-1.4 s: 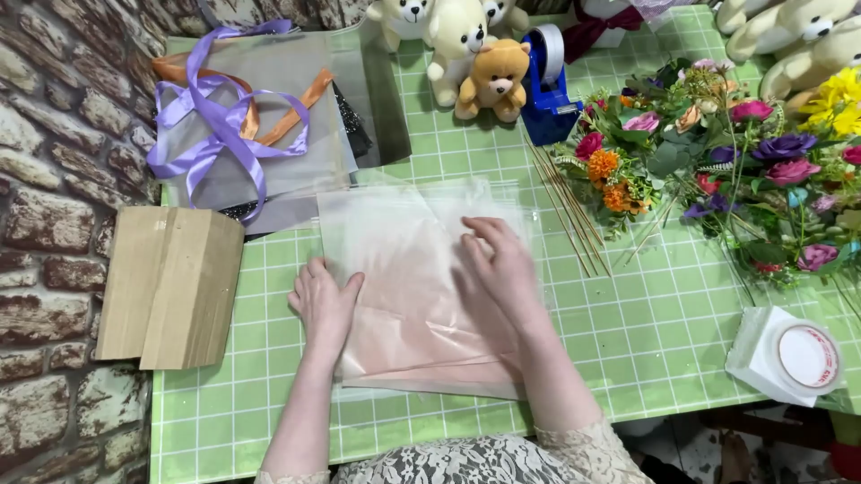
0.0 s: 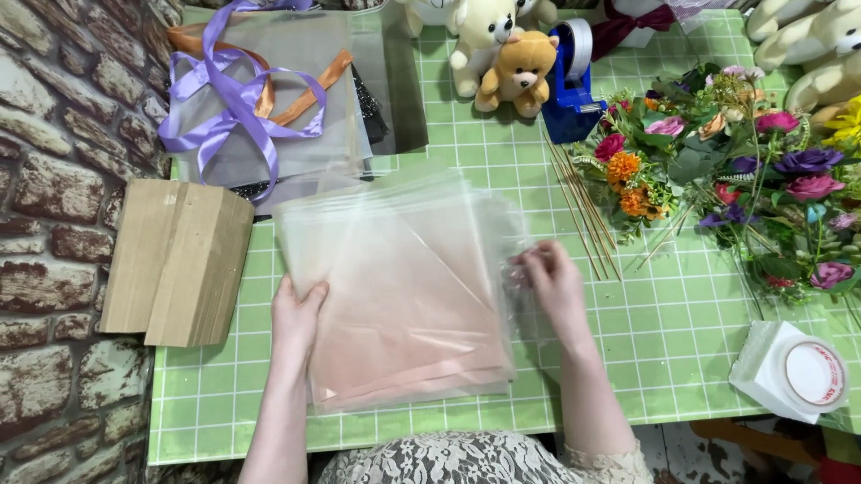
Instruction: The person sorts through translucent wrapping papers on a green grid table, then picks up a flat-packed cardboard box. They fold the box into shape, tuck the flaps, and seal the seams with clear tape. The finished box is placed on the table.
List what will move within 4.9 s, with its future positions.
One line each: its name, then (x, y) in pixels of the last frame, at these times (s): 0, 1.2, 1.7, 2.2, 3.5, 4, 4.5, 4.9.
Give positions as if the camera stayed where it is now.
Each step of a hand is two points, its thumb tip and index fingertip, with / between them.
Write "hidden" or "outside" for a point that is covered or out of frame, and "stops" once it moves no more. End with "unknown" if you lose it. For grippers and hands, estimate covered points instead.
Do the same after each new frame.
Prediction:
purple glitter tulle: (500, 255) (429, 215) (310, 100) (315, 113) stops
pink gradient wrapping sheets: (401, 293) (446, 298) (446, 298) (442, 303) (452, 233) (452, 225) (453, 220) (456, 216)
left hand: (328, 285)/(310, 266) (390, 196)/(356, 148) (265, 97)/(192, 58) (390, 269)/(359, 248) (395, 234)/(386, 230) (386, 233)/(381, 221) (373, 222)/(376, 215) (381, 237)/(377, 217)
right hand: (526, 262)/(526, 254) (497, 216)/(499, 196) (529, 243)/(564, 214) (508, 272)/(531, 236) (434, 317)/(448, 237) (514, 243)/(544, 214) (444, 280)/(445, 277) (445, 291)/(445, 279)

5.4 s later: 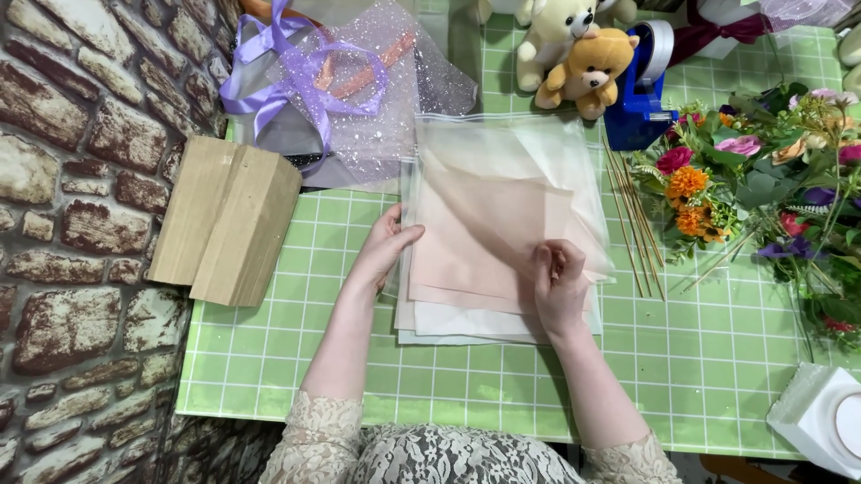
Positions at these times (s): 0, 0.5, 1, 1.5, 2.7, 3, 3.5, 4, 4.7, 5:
pink gradient wrapping sheets: (504, 212) (505, 207) (502, 218) (543, 186) (564, 171) (589, 165) (596, 163) (603, 160) (525, 211) (527, 207)
pale cream wrapping sheets: hidden hidden (485, 253) (485, 253) (485, 233) (482, 224) (493, 228) (501, 235) (512, 252) (524, 258)
left hand: (419, 229)/(414, 205) (422, 215)/(425, 199) (427, 229)/(425, 208) (436, 236)/(425, 207) (423, 239)/(404, 201) (401, 232)/(398, 216) (424, 237)/(423, 234) (427, 248)/(423, 247) (440, 253)/(436, 238) (432, 256)/(419, 215)
right hand: (545, 248)/(550, 243) (477, 274)/(483, 275) (498, 285)/(491, 281) (574, 243)/(579, 233) (573, 247)/(574, 230) (591, 245)/(596, 230) (594, 246)/(602, 232) (601, 244)/(605, 232) (545, 262)/(530, 251) (543, 262)/(530, 250)

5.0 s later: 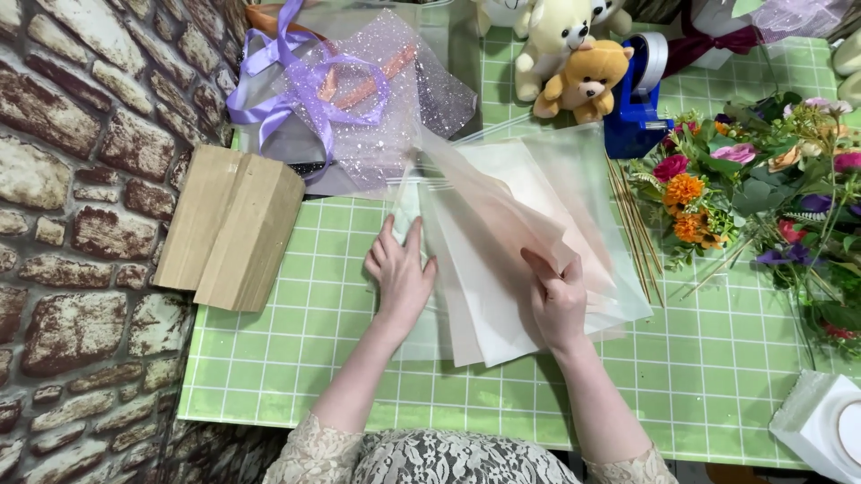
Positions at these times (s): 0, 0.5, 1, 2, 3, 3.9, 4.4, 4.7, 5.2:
purple glitter tulle: (381, 102) (381, 102) (381, 102) (381, 102) (381, 102) (352, 49) (298, 26) (276, 48) (276, 48)
pink gradient wrapping sheets: (525, 212) (582, 182) (510, 220) (597, 185) (488, 249) stops
pale cream wrapping sheets: (522, 262) (512, 262) (492, 240) (589, 196) hidden hidden hidden hidden hidden
frosted bordered wrapping sheet: hidden hidden hidden (456, 215) (526, 231) (518, 239) (516, 238) (516, 237) (525, 214)
frosted bordered wrapping sheet: hidden hidden hidden hidden (517, 253) (510, 242) (508, 241) (508, 242) (505, 226)
purple satin ribbon: (300, 85) (300, 85) (300, 85) (300, 85) (300, 85) (281, 65) (260, 73) (267, 87) (267, 87)
left hand: (432, 261)/(419, 221) (448, 246)/(444, 246) (415, 210)/(418, 212) (381, 220)/(379, 218) (456, 211)/(470, 221) (310, 80)/(314, 82) (298, 80)/(312, 19) (380, 158)/(373, 125) (375, 142)/(366, 123)
right hand: (541, 267)/(528, 255) (589, 253)/(590, 236) (487, 323)/(513, 293) (614, 265)/(622, 260) (700, 254)/(581, 215) (575, 266)/(569, 251) (573, 266)/(567, 250) (572, 266)/(567, 252) (585, 215)/(576, 200)

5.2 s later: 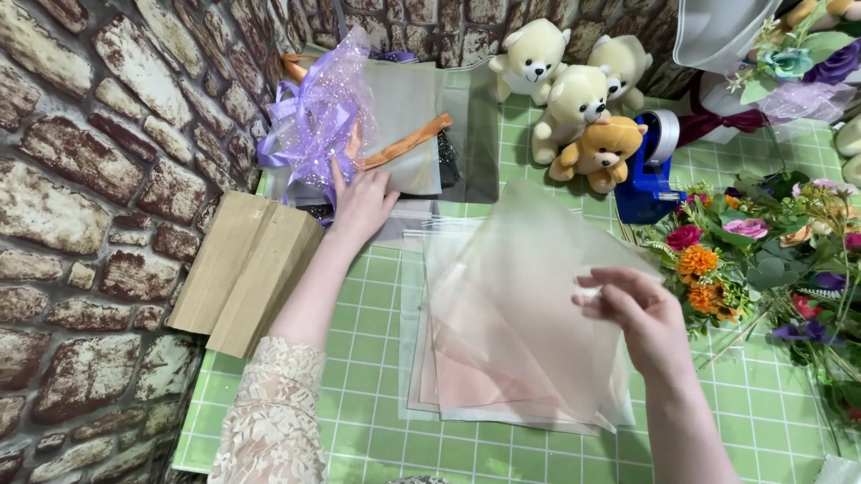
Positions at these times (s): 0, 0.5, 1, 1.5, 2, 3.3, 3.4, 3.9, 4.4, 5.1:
frosted bordered wrapping sheet: (545, 282) (417, 62) (365, 122) (340, 106) (338, 99) (333, 106) stops
frosted bordered wrapping sheet: (531, 302) (510, 285) (510, 285) (510, 285) (510, 285) (510, 285) (510, 285) (510, 285) (510, 285) (578, 356)
greyish pink translucent sheet: (396, 229) (396, 229) (396, 229) (396, 229) (379, 223) (403, 221) (416, 241) (506, 326) (510, 342) (476, 349)
left hand: (396, 196)/(389, 178) (398, 205)/(391, 188) (396, 205)/(403, 201) (382, 171)/(379, 174) (382, 178)/(383, 167) (385, 184)/(378, 172) (385, 189)/(377, 172) (396, 221)/(401, 183) (462, 326)/(438, 285) (448, 346)/(434, 305)
right hand: (604, 287)/(595, 271) (487, 39)/(486, 21) (438, 124)/(458, 96) (448, 150)/(443, 140) (417, 217)/(424, 212) (471, 215)/(475, 226) (502, 259)/(503, 270) (593, 403)/(588, 400) (544, 378)/(574, 331) (575, 337)/(593, 333)

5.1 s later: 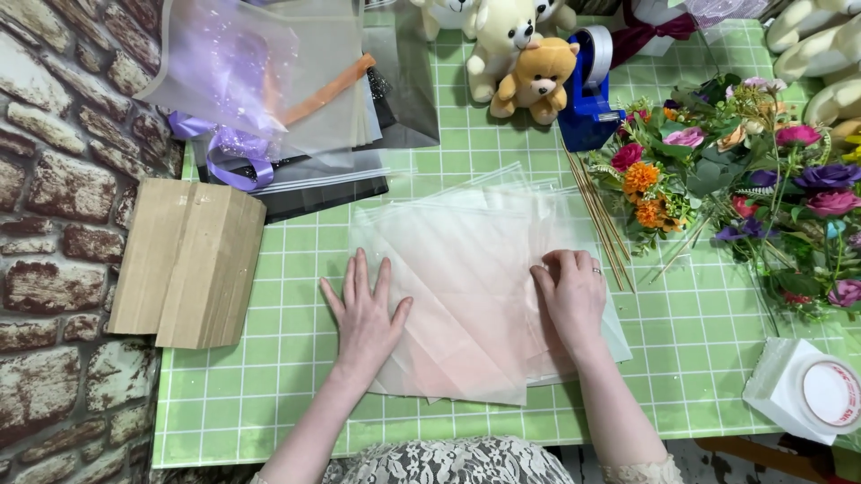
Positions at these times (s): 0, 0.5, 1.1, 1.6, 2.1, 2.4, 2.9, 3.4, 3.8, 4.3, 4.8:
frosted bordered wrapping sheet: (514, 282) (514, 285) (633, 174) (608, 196) (375, 55) (294, 53) (261, 64) stops
greyish pink translucent sheet: (441, 298) (447, 309) (462, 316) (452, 309) stops
white stripe-edged wrapping sheets: (326, 172) (326, 172) (326, 172) (326, 172) (317, 163) (313, 158) (307, 151) (304, 147) (326, 163) (320, 152) (325, 141)
left hand: (409, 300)/(389, 262) (395, 293)/(360, 265) (418, 291)/(390, 264) (367, 221)/(357, 195) (222, 135)/(241, 125) (353, 148)/(329, 90) (321, 144)/(301, 107) (314, 146)/(293, 108) (330, 166)/(296, 114) (332, 154)/(303, 114) (328, 148)/(301, 115)
right hand: (534, 270)/(550, 263) (532, 275)/(544, 264) (757, 232)/(759, 232) (694, 227)/(702, 214) (463, 62)/(474, 55) (382, 45)/(388, 36) (379, 178)/(372, 162) (375, 122)/(364, 112) (393, 186)/(388, 168) (369, 148)/(372, 147) (361, 153)/(366, 156)

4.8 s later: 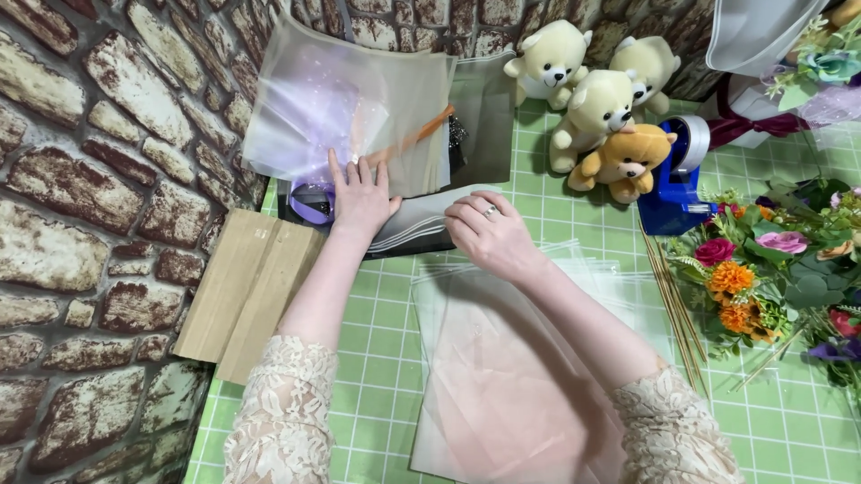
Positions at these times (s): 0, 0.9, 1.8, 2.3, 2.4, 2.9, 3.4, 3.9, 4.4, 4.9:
frosted bordered wrapping sheet: (344, 110) (344, 110) (344, 110) (344, 110) (344, 110) (344, 110) (344, 110) (344, 110) (343, 115) (329, 118)
white stripe-edged wrapping sheets: (430, 218) (491, 295) (547, 323) (583, 342) (618, 353) (581, 375) (526, 385) (522, 379) stops
orange satin ribbon: (409, 140) (409, 140) (409, 140) (409, 140) (409, 140) (409, 140) (409, 140) (409, 140) (396, 135) (375, 108)
left hand: (402, 198)/(381, 164) (402, 197)/(382, 161) (431, 269)/(435, 256) (575, 441)/(580, 389) (574, 425)/(591, 379) (521, 311)/(508, 295) (461, 265)/(456, 247) (408, 190)/(410, 182) (372, 171)/(376, 172) (342, 165)/(346, 167)
right hand: (448, 219)/(450, 222) (559, 387)/(561, 381) (654, 407)/(654, 390) (600, 409)/(606, 405) (610, 441)/(622, 433) (530, 409)/(547, 353) (523, 406)/(530, 347) (484, 218)/(482, 210) (443, 192)/(450, 195) (443, 183)/(452, 184)

